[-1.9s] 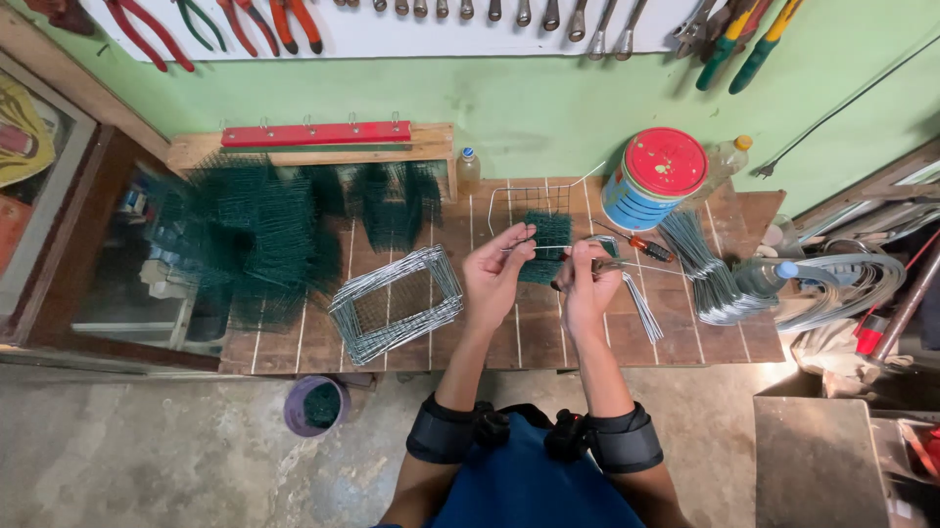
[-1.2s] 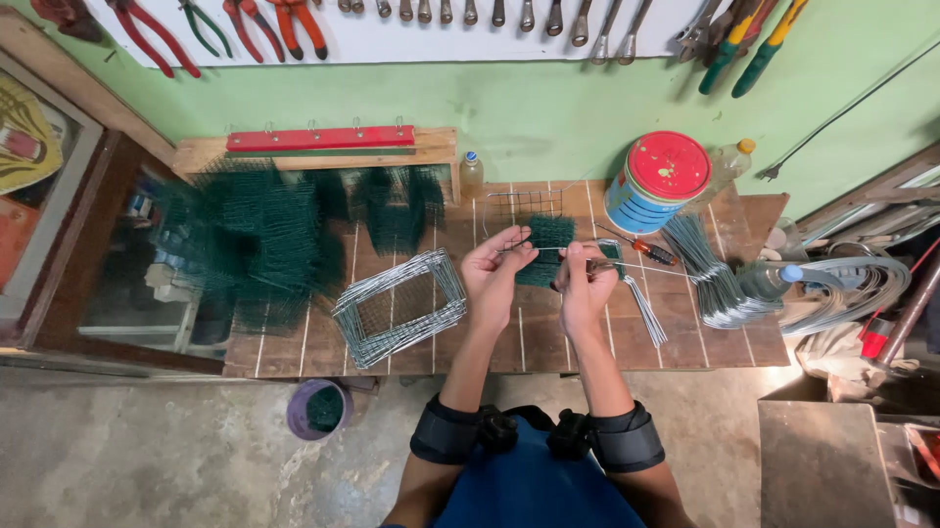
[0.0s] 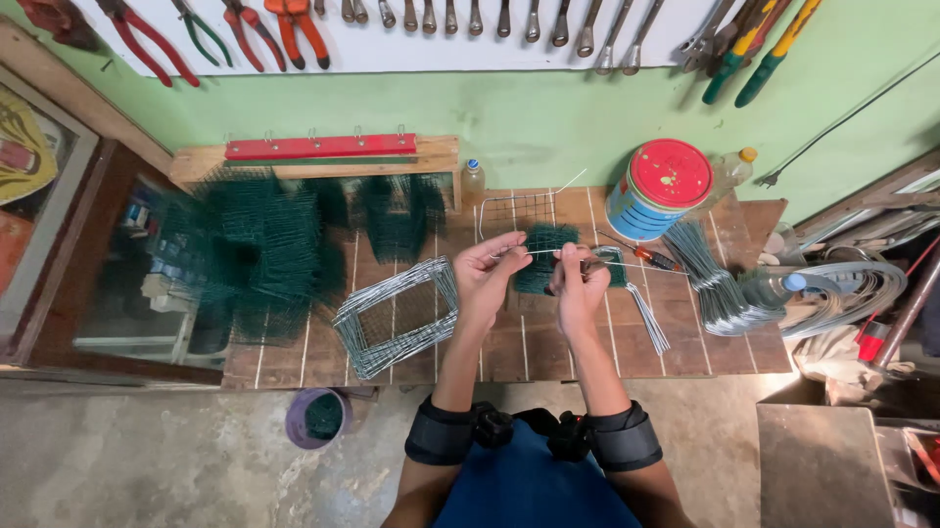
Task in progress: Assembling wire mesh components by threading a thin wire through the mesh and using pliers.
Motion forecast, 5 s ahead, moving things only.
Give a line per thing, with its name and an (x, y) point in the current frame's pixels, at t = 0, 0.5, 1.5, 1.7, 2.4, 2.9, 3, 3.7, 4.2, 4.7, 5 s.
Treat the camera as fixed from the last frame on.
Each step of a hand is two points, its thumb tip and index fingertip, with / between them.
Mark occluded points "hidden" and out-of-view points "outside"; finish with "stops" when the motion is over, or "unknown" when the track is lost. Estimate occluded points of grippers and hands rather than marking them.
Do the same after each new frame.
red and black pliers: (583, 271) (568, 270) (543, 267) (556, 270) (568, 277) (582, 282) (584, 283) (604, 296) (674, 313) (670, 299) (668, 291)
wire frame with attached mesh: (519, 223) (508, 224) (480, 223) (495, 224) (497, 231) (514, 234) (516, 234) (557, 261) (581, 254) (629, 248) (637, 249)
left hand: (520, 251)/(520, 233) (507, 251)/(504, 231) (496, 247)/(491, 232) (510, 252)/(505, 232) (527, 257)/(519, 238) (529, 260)/(531, 241) (531, 259)/(532, 242) (515, 257)/(518, 231) (575, 272)/(566, 240) (615, 255)/(611, 234) (622, 276)/(624, 242)
right hand: (570, 246)/(558, 259) (557, 245)/(547, 258) (528, 244)/(519, 261) (541, 246)/(532, 258) (550, 255)/(542, 268) (567, 260)/(556, 272) (567, 261)/(556, 274) (587, 270)/(584, 272) (653, 303)/(657, 287) (652, 296)/(661, 305) (656, 286)/(660, 291)

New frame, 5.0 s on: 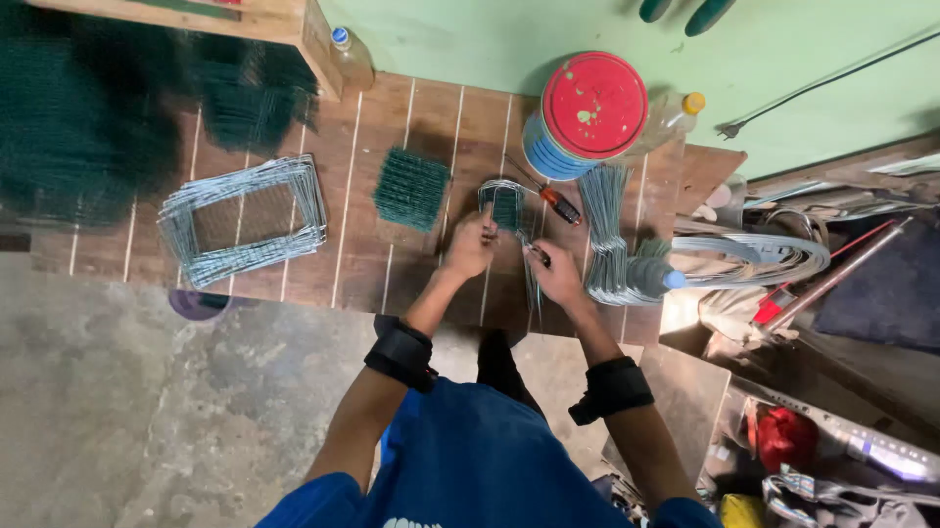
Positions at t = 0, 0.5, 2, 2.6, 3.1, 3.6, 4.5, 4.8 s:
red and black pliers: (540, 255) (557, 238) (705, 205) (684, 191) (674, 211) (676, 204) (499, 128) (457, 131)
wire frame with attached mesh: (504, 208) (528, 200) (492, 159) stops
bent silver wire frame: hidden hidden hidden hidden (639, 199) (634, 180) (345, 75) (270, 73)
left hand: (497, 238)/(493, 200) (505, 228)/(505, 210) (630, 196)/(638, 184) (626, 198)/(628, 193) (639, 203)/(633, 194) (624, 180)/(625, 156) (345, 102)/(334, 77) (276, 106)/(260, 81)
right hand: (525, 251)/(533, 254) (545, 236)/(548, 232) (692, 207)/(689, 192) (667, 207)/(659, 192) (669, 218)/(662, 200) (664, 206)/(662, 192) (470, 149)/(481, 100) (428, 166)/(444, 95)

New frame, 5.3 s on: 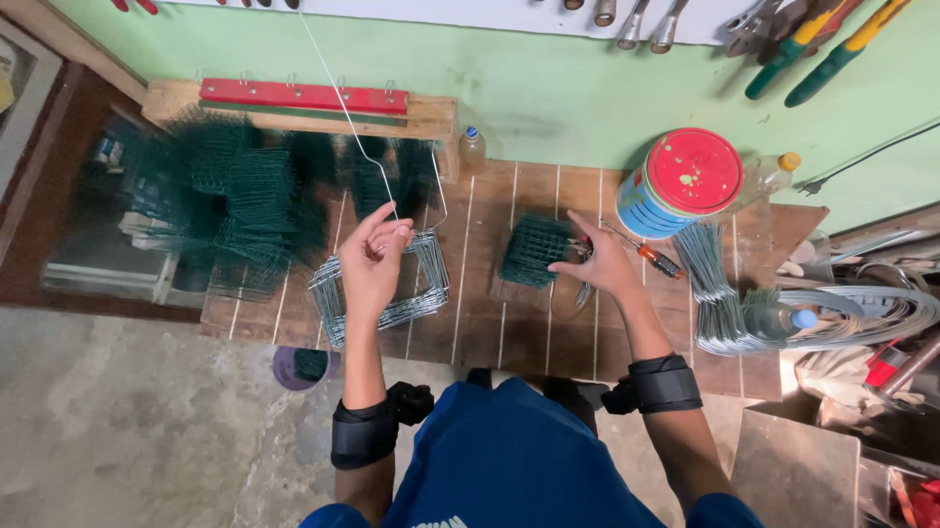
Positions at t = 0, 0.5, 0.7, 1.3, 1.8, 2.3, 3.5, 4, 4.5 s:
red and black pliers: (582, 246) (585, 237) (592, 242) (576, 241) (557, 236) (539, 239) (524, 255) (543, 247) (553, 254)
bent silver wire frame: (401, 188) (416, 192) (423, 195) (461, 213) (484, 225) (482, 228) (477, 233) (478, 233) (481, 241)
small green mesh square: (538, 242) (538, 242) (529, 247) (547, 187) (501, 213) (487, 221) (474, 235) stops
left hand: (404, 231)/(393, 205) (417, 224)/(410, 201) (418, 223)/(412, 199) (446, 233)/(446, 205) (452, 239)/(458, 213) (441, 232)/(450, 210) (479, 260)/(466, 213) (471, 261)/(457, 208) (468, 273)/(465, 214)
right hand: (551, 271)/(571, 211) (557, 249)/(575, 198) (561, 244)/(566, 236) (591, 230)/(576, 222) (527, 230)/(540, 210) (514, 235)/(524, 222) (520, 236)/(515, 241) (518, 240)/(514, 241) (517, 258)/(514, 245)

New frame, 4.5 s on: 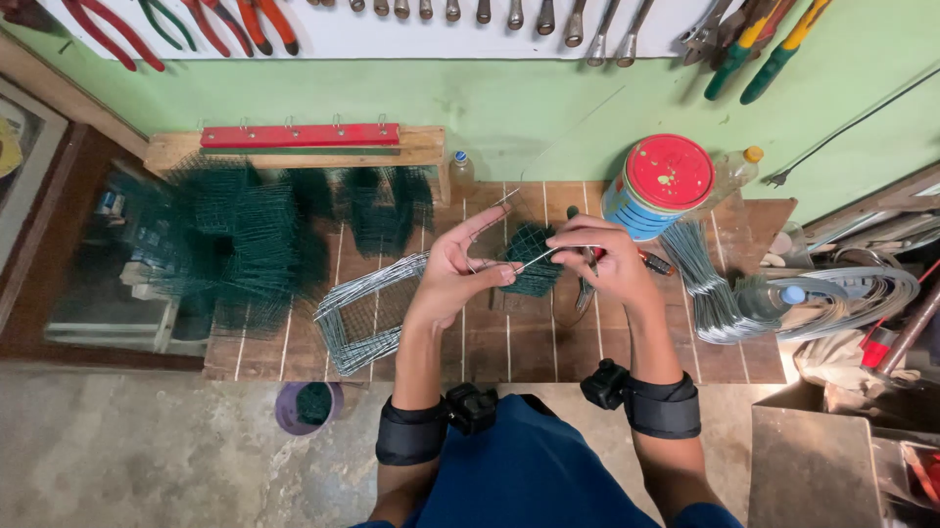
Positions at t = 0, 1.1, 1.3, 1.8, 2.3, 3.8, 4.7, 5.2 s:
left hand: (509, 273)/(503, 212) (518, 275)/(510, 210) (521, 276)/(512, 211) (526, 268)/(532, 220) (521, 265)/(517, 216) (516, 296)/(509, 220) (519, 287)/(506, 227) (527, 290)/(513, 229)
right hand: (555, 256)/(552, 243) (571, 255)/(570, 244) (567, 255)/(561, 242) (571, 246)/(576, 250) (565, 248)/(561, 248) (578, 259)/(563, 258) (558, 261)/(556, 253) (565, 254)/(561, 248)

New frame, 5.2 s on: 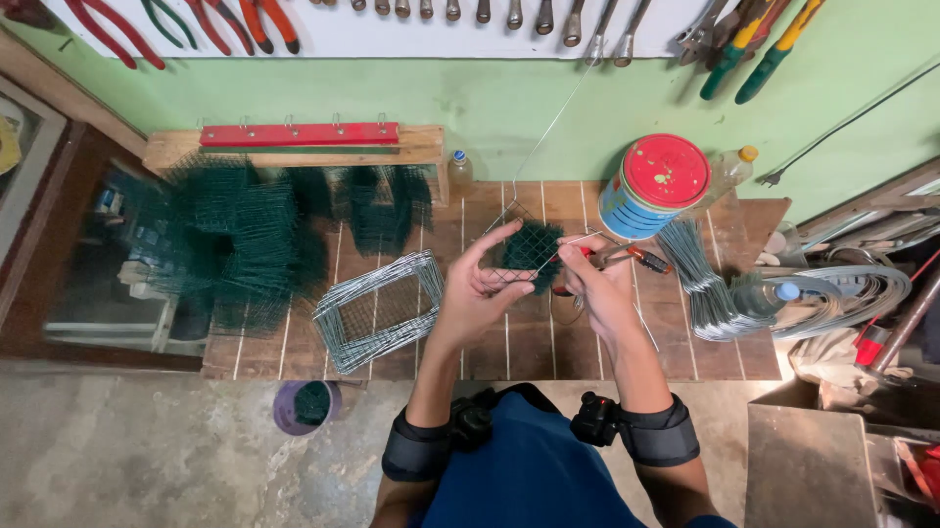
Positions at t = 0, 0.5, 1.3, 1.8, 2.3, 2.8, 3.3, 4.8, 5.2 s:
red and black pliers: (595, 261) (572, 272) (577, 254) (578, 254) (578, 250) (579, 249) (557, 264) (563, 242) (550, 254)
bent silver wire frame: (521, 242) (503, 232) (511, 237) (513, 236) (507, 234) (511, 232) (505, 233) (503, 251) (498, 239)
small green mesh square: (519, 243) (497, 235) (507, 239) (508, 238) (504, 240) (508, 238) (493, 239) (498, 254) (489, 245)
left hand: (528, 285)/(514, 224) (507, 276)/(484, 213) (515, 285)/(499, 222) (517, 276)/(507, 224) (519, 279)/(492, 211) (523, 273)/(499, 210) (510, 266)/(485, 211) (495, 289)/(485, 225) (500, 273)/(475, 213)
right hand: (565, 250)/(562, 244) (587, 249)/(556, 267) (555, 249)/(551, 244) (558, 246)/(551, 240) (556, 247)/(549, 242) (557, 242)/(551, 237) (558, 255)/(545, 270) (534, 268)/(542, 252) (543, 253)/(540, 250)

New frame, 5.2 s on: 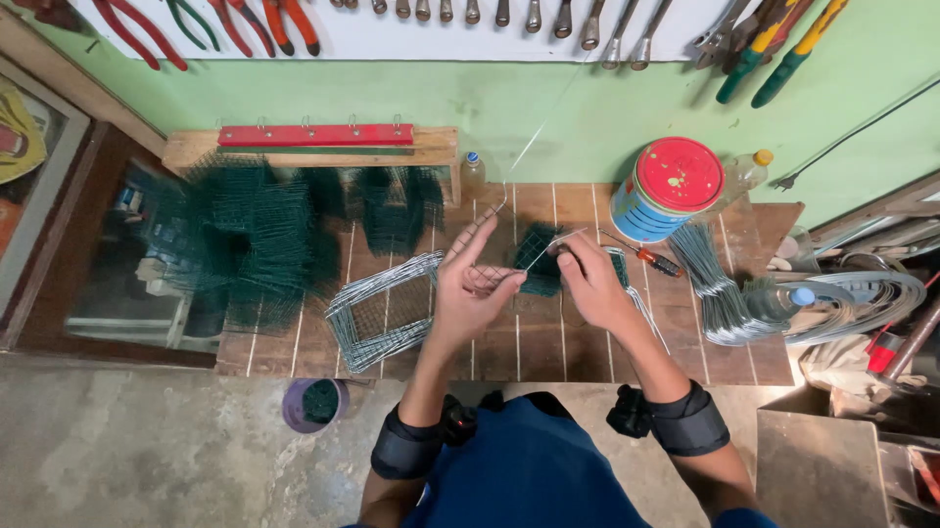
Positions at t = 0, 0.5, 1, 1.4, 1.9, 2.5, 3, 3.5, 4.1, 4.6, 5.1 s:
red and black pliers: (566, 257) (554, 279) (550, 281) (551, 273) (565, 267) (559, 264) (557, 264) (562, 259) (593, 261) (595, 246) (603, 251)
bent silver wire frame: (514, 241) (529, 248) (527, 249) (520, 250) (528, 254) (521, 253) (523, 256) (529, 253) (525, 254) (527, 260) (535, 259)
small green mesh square: (505, 246) (522, 253) (521, 253) (511, 255) (522, 263) (516, 262) (517, 263) (523, 260) (519, 263) (521, 264) (529, 263)
left hand: (516, 274)/(493, 215) (524, 274)/(528, 246) (519, 276)/(528, 248) (519, 275)/(508, 232) (522, 280)/(515, 263) (517, 279)/(508, 267) (518, 281)/(512, 269) (525, 279)/(519, 267) (525, 292)/(504, 241) (525, 295)/(508, 230) (536, 301)/(523, 226)
right hand: (559, 255)/(555, 252) (561, 252)/(549, 277) (557, 251)/(546, 277) (553, 255)/(553, 279) (556, 267)/(560, 261) (551, 263)/(553, 257) (551, 264)/(553, 262) (557, 261)/(558, 260) (563, 271)/(576, 256) (568, 284)/(575, 256) (577, 293)/(584, 264)

